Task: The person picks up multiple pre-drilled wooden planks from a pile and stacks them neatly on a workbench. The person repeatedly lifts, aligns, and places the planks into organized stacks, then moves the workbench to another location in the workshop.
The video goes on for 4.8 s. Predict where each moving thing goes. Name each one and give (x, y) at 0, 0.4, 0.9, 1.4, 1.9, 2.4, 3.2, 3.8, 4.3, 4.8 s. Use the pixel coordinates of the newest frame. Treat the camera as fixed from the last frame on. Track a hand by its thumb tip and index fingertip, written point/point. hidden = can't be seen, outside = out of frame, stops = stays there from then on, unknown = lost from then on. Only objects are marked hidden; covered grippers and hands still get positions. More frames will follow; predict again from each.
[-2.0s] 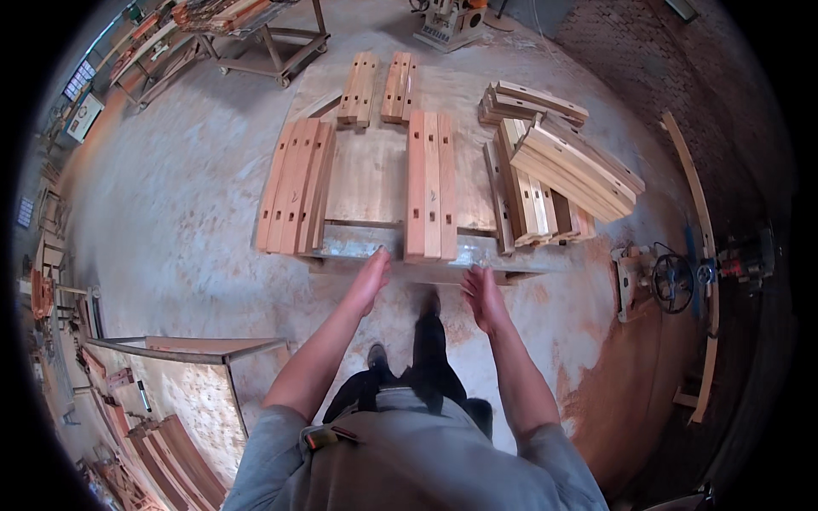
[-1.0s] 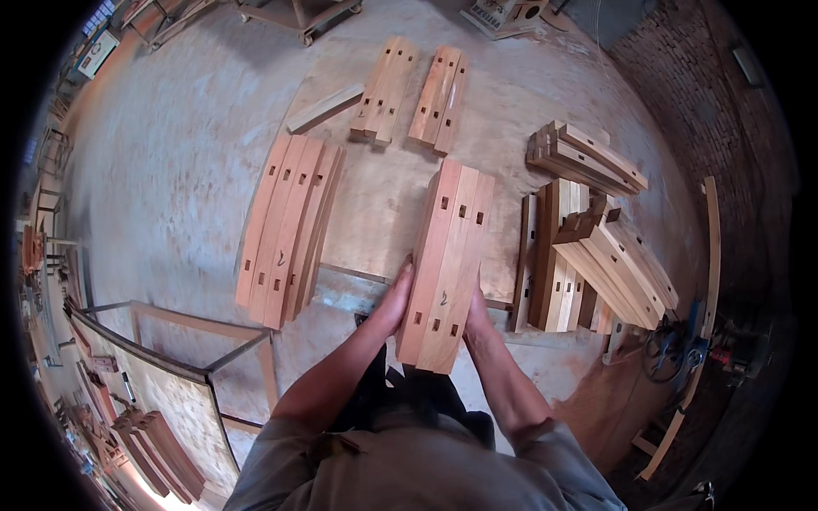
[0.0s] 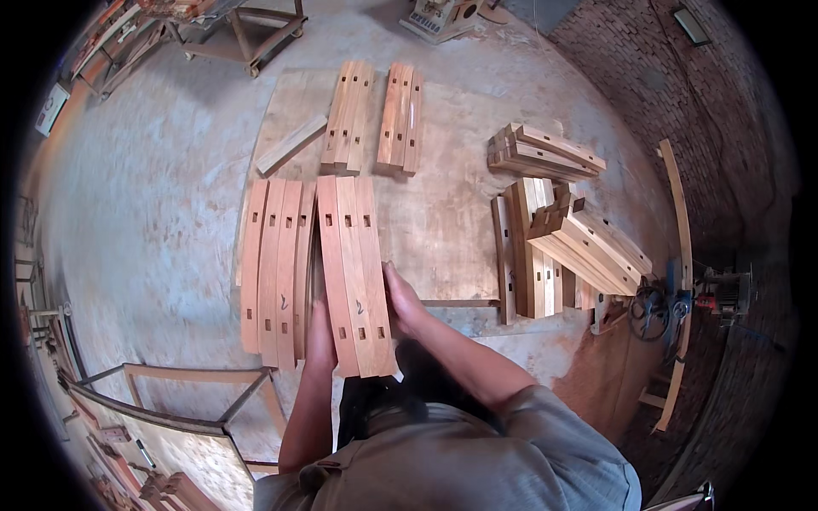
bundle of long reddish planks: (354, 275) (337, 270) stops
bundle of short orange planks: (400, 118) (400, 118) (407, 106) (399, 106) (399, 112) (424, 178) (527, 211) (237, 384) (186, 464) (167, 464)
left hand: (314, 302)/(336, 291) (339, 340)/(306, 313) (450, 147)/(411, 119) (436, 143)/(404, 112) (432, 153)/(404, 121) (460, 232)/(425, 199) (544, 325)/(498, 273) (282, 510)/(226, 492) (209, 497)/(198, 502) (194, 477)/(177, 485)
right hand: (386, 266)/(367, 270) (437, 264)/(423, 267) (501, 292)/(490, 287) (502, 288)/(491, 284) (507, 280)/(496, 277) (482, 238)/(473, 237) (564, 255)/(523, 256) (252, 476)/(241, 454) (182, 478)/(189, 482) (195, 489)/(199, 483)

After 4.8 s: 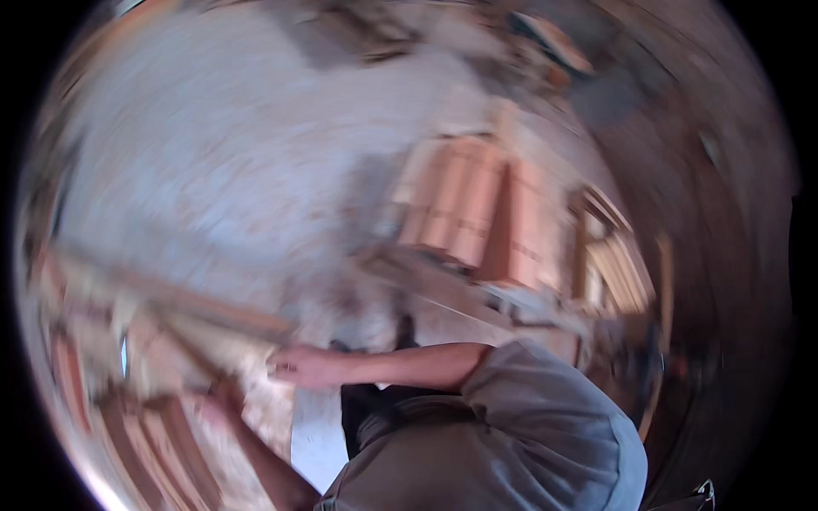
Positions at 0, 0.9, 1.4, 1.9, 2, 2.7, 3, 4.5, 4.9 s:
bundle of short orange planks: (173, 355) hidden hidden hidden hidden hidden hidden (191, 345) (191, 345)
bundle of tan and grey planks: (616, 262) (616, 262) (616, 262) (616, 262) (616, 262) (621, 272) (622, 272) (581, 245) (558, 242)
left hand: (225, 379)/(183, 385) (401, 334)/(363, 336) (582, 232)/(573, 214) (618, 292)/(612, 279) (626, 295)/(619, 286) (638, 287)/(624, 284) (640, 284)/(626, 280) (601, 235)/(594, 239) (573, 230)/(565, 238)
right hand: (278, 376)/(281, 372) (591, 318)/(583, 311) (612, 326)/(604, 324) (633, 324)/(626, 323) (644, 318)/(636, 316) (650, 273)/(639, 275) (648, 268)/(636, 273) (619, 241)/(601, 240) (594, 235)/(576, 238)

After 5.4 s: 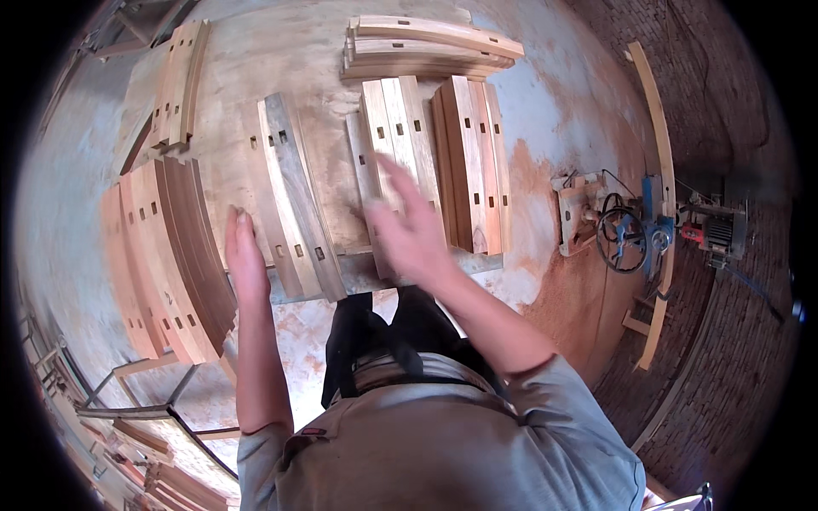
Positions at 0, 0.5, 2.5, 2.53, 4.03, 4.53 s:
bundle of pale cream planks: (397, 160) (404, 179) (398, 237) (398, 235) (434, 336) (328, 454)
left hand: (250, 216)/(255, 200) (394, 254)/(365, 236) (382, 274)/(375, 261) (382, 273)/(377, 261) (405, 394)/(387, 377) (323, 493)/(308, 484)
right hand: (372, 202)/(386, 161) (443, 238)/(433, 229) (438, 254)/(416, 253) (437, 253)/(415, 253) (459, 396)/(451, 366) (353, 496)/(341, 476)

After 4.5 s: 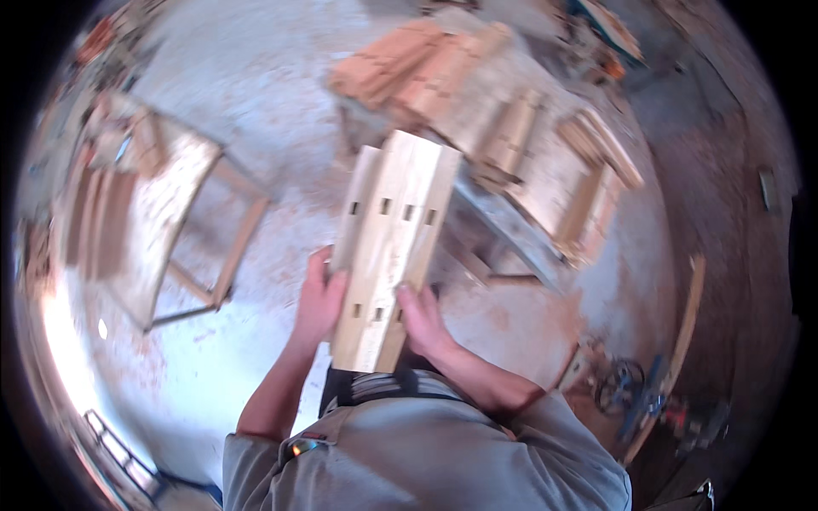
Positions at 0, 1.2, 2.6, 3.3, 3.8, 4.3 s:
bundle of pale cream planks: (390, 253) (168, 242) (136, 246) (140, 252) (125, 231) (132, 238)
left hand: (341, 273)/(334, 252) (128, 263)/(135, 265) (98, 265)/(97, 257) (105, 250)/(118, 247) (97, 237)/(111, 236) (149, 240)/(150, 219)
right hand: (399, 286)/(396, 267) (137, 249)/(150, 243) (117, 246)/(130, 255) (121, 234)/(126, 250) (118, 215)/(133, 220) (328, 248)/(318, 255)

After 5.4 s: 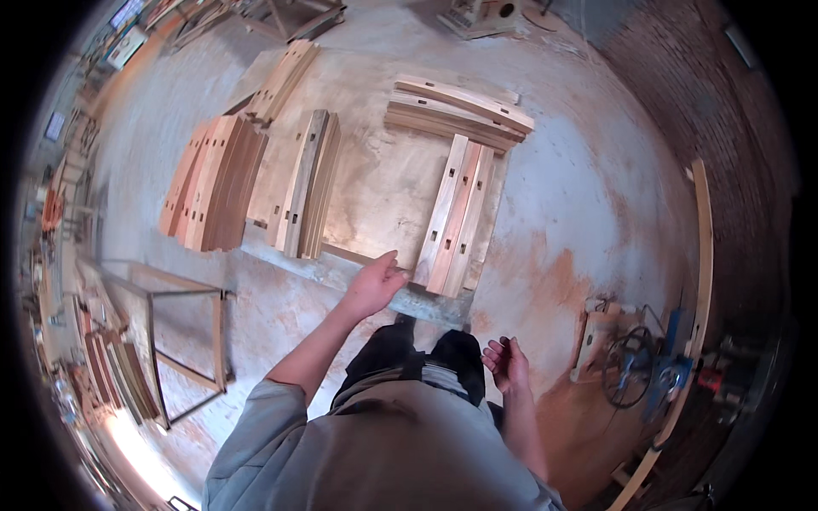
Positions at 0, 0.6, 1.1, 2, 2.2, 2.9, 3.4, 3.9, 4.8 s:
single light peach plank: (467, 100) (467, 100) (467, 100) (473, 97) (495, 75) (487, 84) (503, 92) (465, 144) (362, 193)
left hand: (405, 276)/(393, 253) (414, 314)/(395, 312) (413, 310)/(393, 308) (466, 272)/(446, 280) (460, 272)/(439, 282) (473, 273)/(451, 282) (480, 258)/(459, 268) (500, 134)/(476, 141) (358, 190)/(358, 186)
right hand: (515, 338)/(501, 340) (561, 208)/(554, 213) (565, 142)/(565, 133) (538, 98)/(535, 95) (552, 83)/(545, 85) (559, 99)/(555, 82) (561, 94)/(552, 99) (549, 143)/(533, 140) (546, 136)/(538, 138)

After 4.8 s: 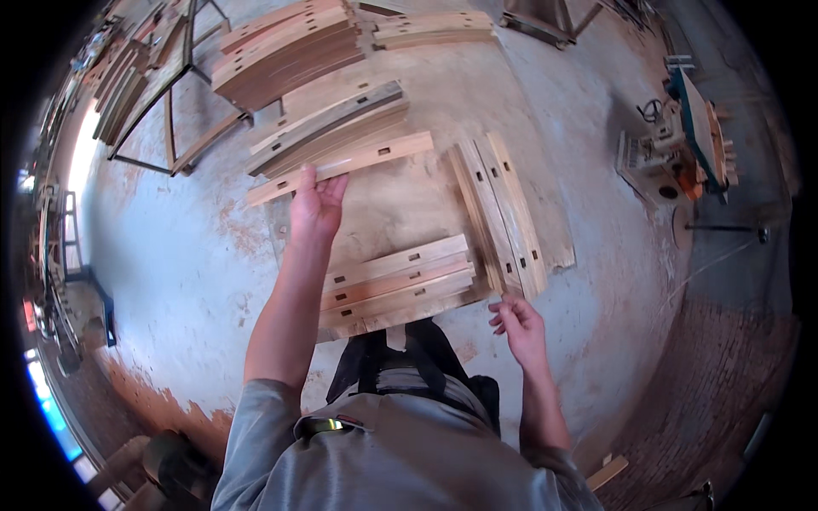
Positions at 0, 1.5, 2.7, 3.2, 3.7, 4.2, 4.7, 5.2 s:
single light peach plank: (340, 166) (428, 253) (521, 200) (526, 206) stops
left hand: (307, 165)/(319, 162) (437, 267)/(444, 254) (273, 306)/(272, 293) (292, 303)/(301, 286) (260, 273)/(255, 251) (235, 167)/(227, 140) (258, 146)/(256, 127) (262, 134)/(261, 115)
right hand: (504, 308)/(499, 300) (470, 329)/(487, 290) (533, 252)/(546, 237) (420, 306)/(426, 283) (312, 283)/(321, 259) (304, 267)/(314, 249) (311, 257)/(325, 239) (317, 258)/(333, 242)

